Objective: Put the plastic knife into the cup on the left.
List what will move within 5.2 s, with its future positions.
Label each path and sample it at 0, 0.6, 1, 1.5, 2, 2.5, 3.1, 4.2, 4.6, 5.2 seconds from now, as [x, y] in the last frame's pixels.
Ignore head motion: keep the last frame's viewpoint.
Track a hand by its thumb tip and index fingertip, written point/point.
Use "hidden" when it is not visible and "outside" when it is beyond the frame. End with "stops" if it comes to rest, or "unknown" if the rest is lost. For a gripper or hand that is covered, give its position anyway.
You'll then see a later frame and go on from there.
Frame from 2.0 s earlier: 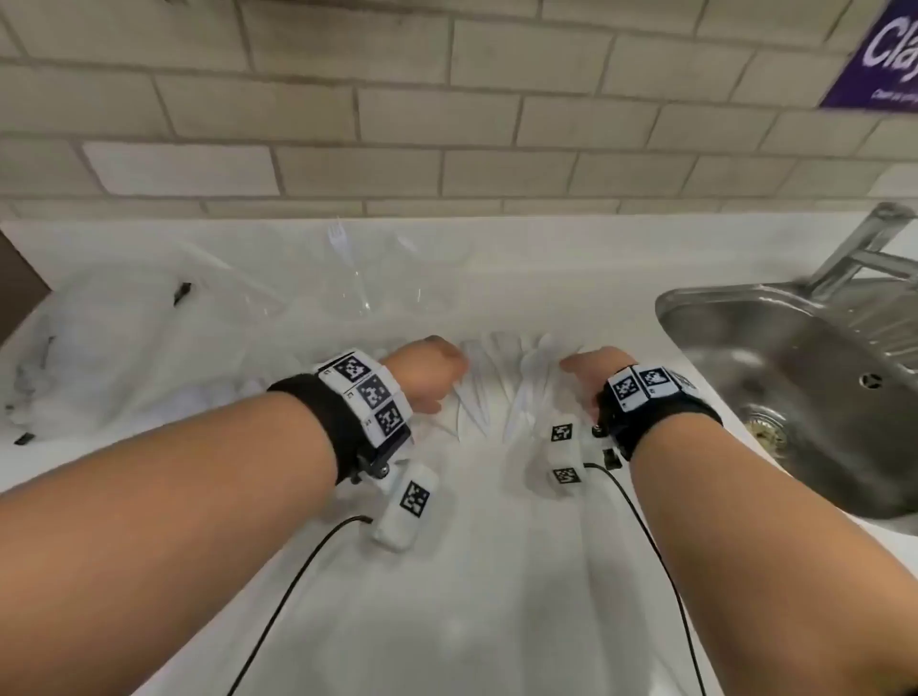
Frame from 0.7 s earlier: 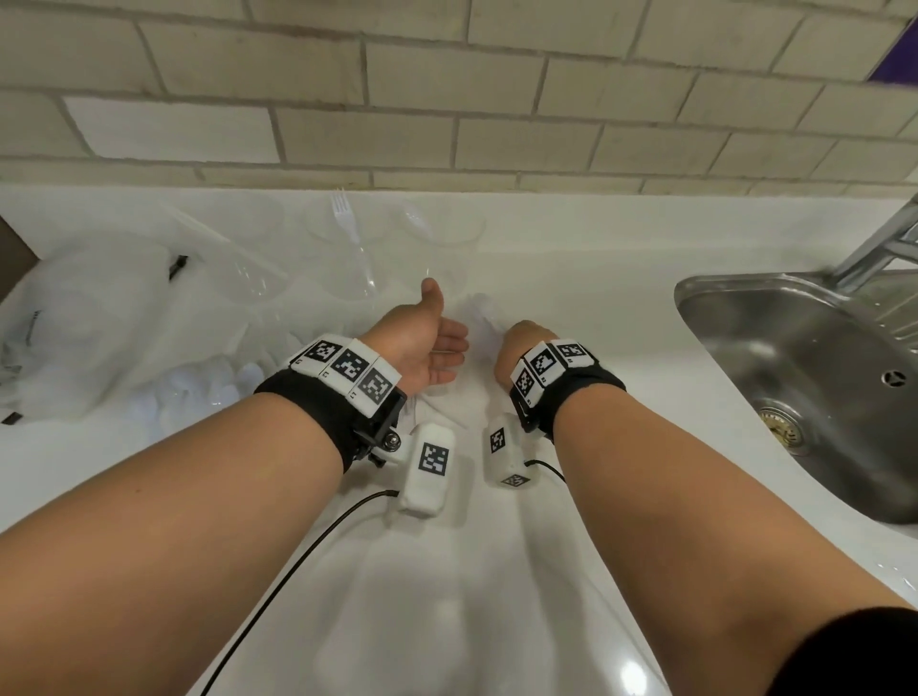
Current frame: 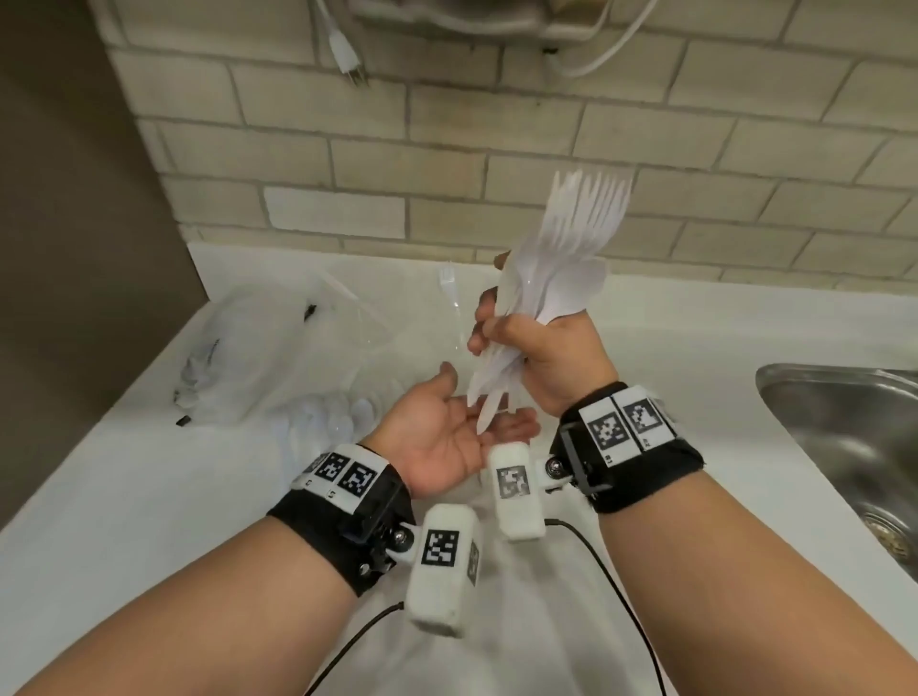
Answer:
bunch of white plastic cutlery: [542, 287] [478, 337] [414, 349] [371, 338] [322, 359] [315, 362] [326, 339] [329, 341] stops
bunch of white plastic knives: hidden hidden hidden [342, 299] [334, 332] [371, 351] [388, 294] [384, 301] [381, 295] [399, 267]
left hand: [456, 364]/[519, 400] [412, 315]/[462, 361] [448, 330]/[452, 340] [419, 326]/[421, 368] [381, 342]/[383, 336] [347, 331]/[371, 364] [358, 321]/[366, 357] [352, 323]/[373, 331] [367, 338]/[362, 348] [357, 346]/[351, 360]
right hand: [488, 330]/[490, 276] [453, 392]/[441, 351] [385, 440]/[382, 421] [340, 435]/[353, 420] [328, 312]/[345, 296] [389, 285]/[385, 293] [344, 302]/[355, 311] [356, 276]/[357, 292] [335, 291]/[342, 301] [382, 244]/[374, 253]

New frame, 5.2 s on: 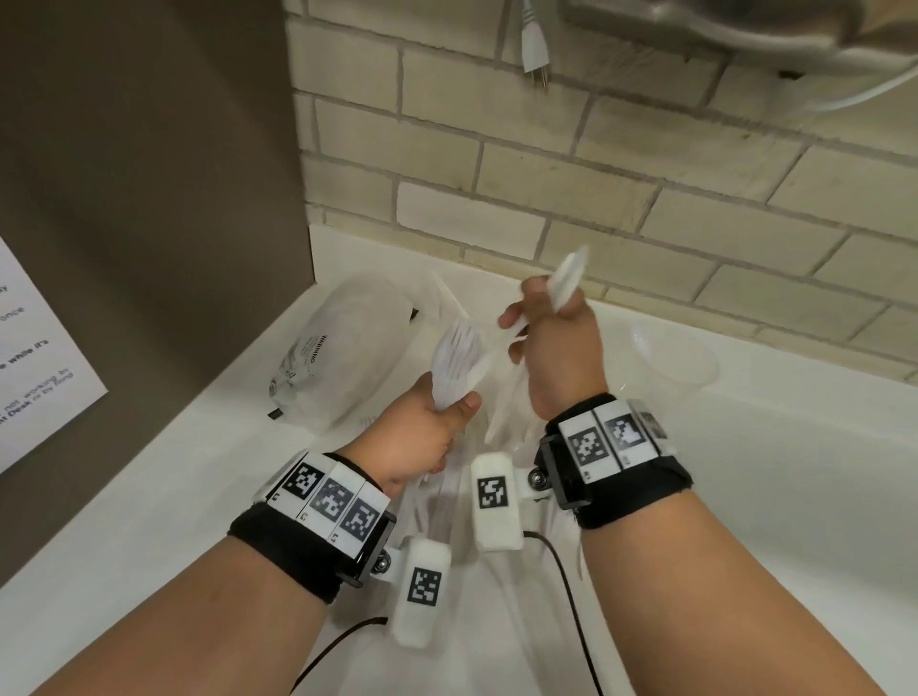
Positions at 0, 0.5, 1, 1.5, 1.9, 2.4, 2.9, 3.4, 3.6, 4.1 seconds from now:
bunch of white plastic cutlery: [453, 380] [373, 363] [400, 365] [462, 373] [465, 377] [483, 391] [489, 383] [507, 392] [504, 389] [490, 384]
bunch of white plastic knives: [545, 309] [524, 200] [471, 299] stops
bunch of white plastic forks: hidden hidden hidden hidden [508, 380] [545, 343] [570, 323] [561, 343] [556, 346] [563, 356]
left hand: [477, 388]/[466, 401] [405, 359]/[392, 378] [431, 366]/[414, 385] [488, 401]/[494, 383] [485, 373]/[497, 386] [511, 391]/[518, 385] [521, 385]/[529, 388] [545, 386]/[547, 393] [533, 368]/[545, 391] [507, 369]/[521, 392]
right hand: [532, 279]/[521, 287] [499, 187]/[501, 183] [476, 230]/[504, 210] [452, 363]/[479, 377] [527, 329]/[514, 341] [523, 330]/[526, 343] [555, 330]/[573, 316] [531, 345]/[539, 349] [528, 349]/[537, 352] [578, 329]/[578, 329]

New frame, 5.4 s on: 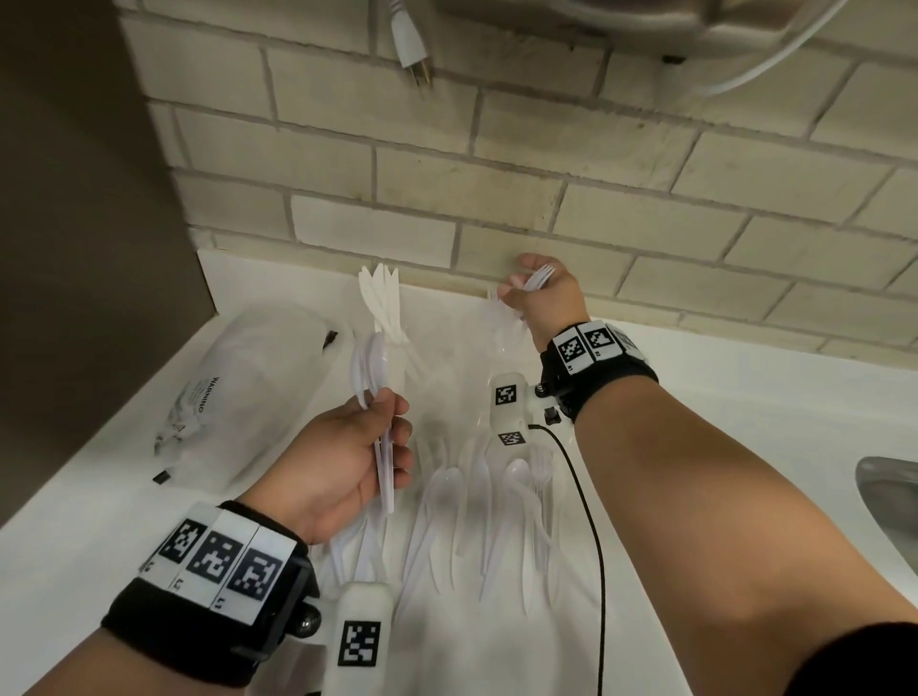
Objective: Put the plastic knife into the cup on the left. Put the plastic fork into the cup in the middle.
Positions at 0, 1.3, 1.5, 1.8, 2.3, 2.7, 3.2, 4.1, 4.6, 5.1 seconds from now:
bunch of white plastic cutlery: [379, 405] [640, 318] [613, 362] [596, 373] stops
bunch of white plastic forks: [525, 290] [499, 349] stops
bunch of white plastic cutlery: [480, 517] [480, 517] [480, 517] [480, 517] [499, 512] [477, 491] [460, 489] [448, 489] [468, 457] [476, 355]
left hand: [392, 389]/[410, 411] [412, 445]/[423, 441] [428, 502]/[435, 472] [447, 510]/[447, 467] [468, 539]/[470, 468] [455, 503]/[477, 480] [454, 443]/[454, 408] [421, 414]/[450, 410] [381, 405]/[410, 423] [412, 429]/[465, 439]
right hand: [498, 291]/[515, 262] [682, 277]/[664, 270] [635, 328]/[612, 315] [617, 352]/[625, 326] [535, 519]/[561, 539] [465, 544]/[494, 512] [478, 518]/[491, 497] [470, 510]/[481, 516] [476, 494]/[487, 500] [412, 408]/[418, 371]

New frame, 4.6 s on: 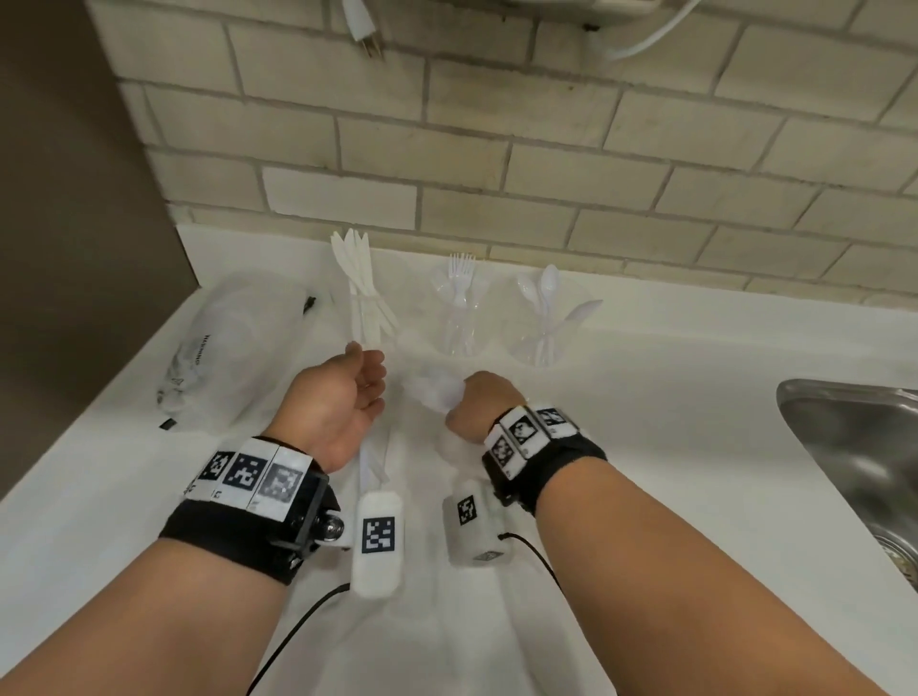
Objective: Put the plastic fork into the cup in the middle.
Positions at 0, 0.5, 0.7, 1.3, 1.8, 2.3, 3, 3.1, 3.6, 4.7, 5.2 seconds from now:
bunch of white plastic cutlery: [440, 393] [427, 284] [419, 310] [413, 311] [397, 356] [394, 355] [375, 326] [378, 326] [338, 343] [347, 358] [347, 362]
bunch of white plastic knives: hidden hidden hidden hidden hidden hidden hidden hidden hidden [389, 304] [419, 282]
left hand: [360, 346]/[386, 359] [387, 363]/[433, 370] [385, 361]/[430, 360] [383, 348]/[420, 343] [380, 247]/[425, 271] [439, 358]/[437, 342] [428, 344]/[436, 347] [427, 345]/[428, 357] [385, 323]/[378, 339] [397, 368]/[409, 341] [392, 344]/[394, 342]
right hand: [447, 419]/[457, 424] [384, 331]/[386, 300] [372, 363]/[377, 325] [363, 351]/[364, 340] [362, 398]/[367, 378] [356, 407]/[342, 389] [350, 425]/[358, 413] [360, 422]/[372, 406] [370, 279]/[394, 295] [356, 331]/[369, 342] [406, 289]/[413, 281]

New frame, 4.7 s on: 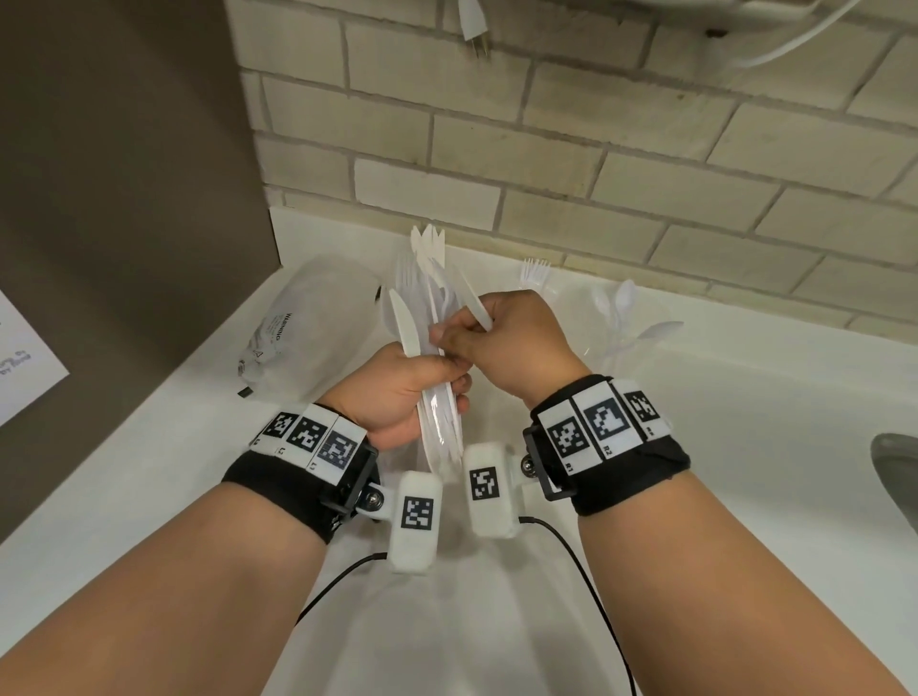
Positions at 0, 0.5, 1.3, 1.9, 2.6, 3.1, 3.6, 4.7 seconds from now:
bunch of white plastic cutlery: [429, 352] [426, 355] [430, 329] [436, 347] [437, 337] [363, 318] [353, 323] [427, 347]
bunch of white plastic knives: [470, 301] [504, 283] [527, 291] [469, 309] [508, 301] [518, 164] [438, 248] [428, 260]
left hand: [471, 367]/[484, 340] [466, 342]/[469, 340] [479, 326]/[474, 341] [460, 373]/[482, 344] [469, 330]/[472, 352] [389, 304]/[389, 329] [380, 309]/[379, 336] [458, 340]/[469, 342]
right hand: [436, 325]/[445, 337] [490, 288]/[499, 281] [504, 281]/[497, 284] [438, 323]/[444, 337] [484, 265]/[465, 284] [499, 153]/[497, 147] [425, 221]/[450, 209] [441, 300]/[470, 294]

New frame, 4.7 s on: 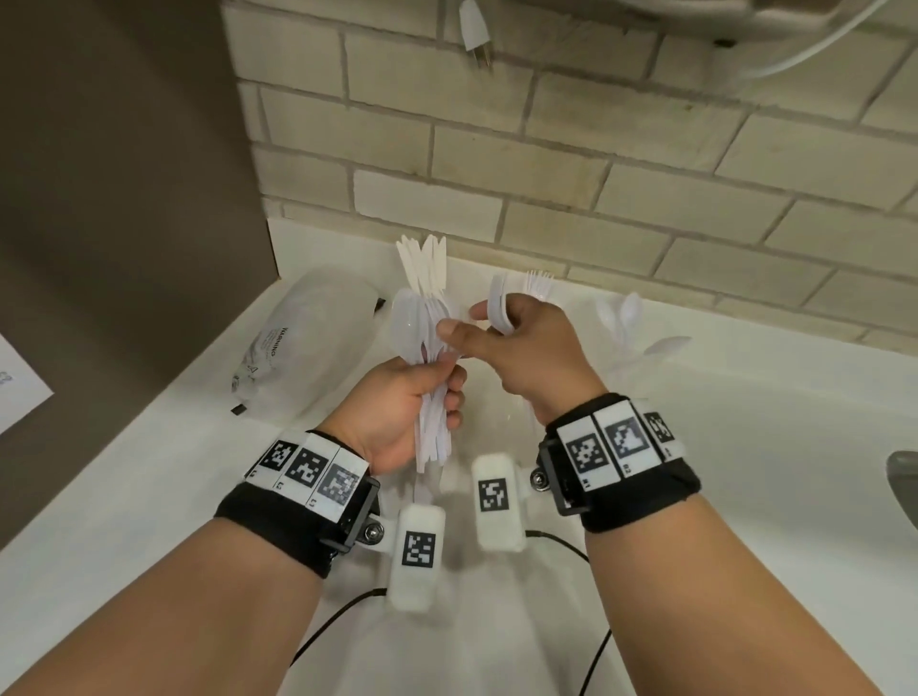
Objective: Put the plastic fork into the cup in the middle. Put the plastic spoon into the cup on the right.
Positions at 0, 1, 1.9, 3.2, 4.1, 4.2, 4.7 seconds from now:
bunch of white plastic cutlery: [426, 366] [424, 371] [433, 368] [406, 367] [491, 378] [508, 392] [669, 278]
bunch of white plastic forks: [499, 313] [478, 359] [489, 339] [587, 236] [555, 317] stops
left hand: [458, 358]/[469, 361] [451, 361]/[480, 363] [461, 378]/[480, 351] [436, 402]/[435, 376] [495, 435]/[507, 413] [510, 447]/[526, 425] [400, 432]/[365, 388]
right hand: [441, 318]/[471, 311] [495, 319]/[482, 328] [429, 355]/[451, 351] [561, 217]/[569, 221] [478, 331]/[481, 329] [488, 350]/[495, 358] [700, 223]/[713, 218]

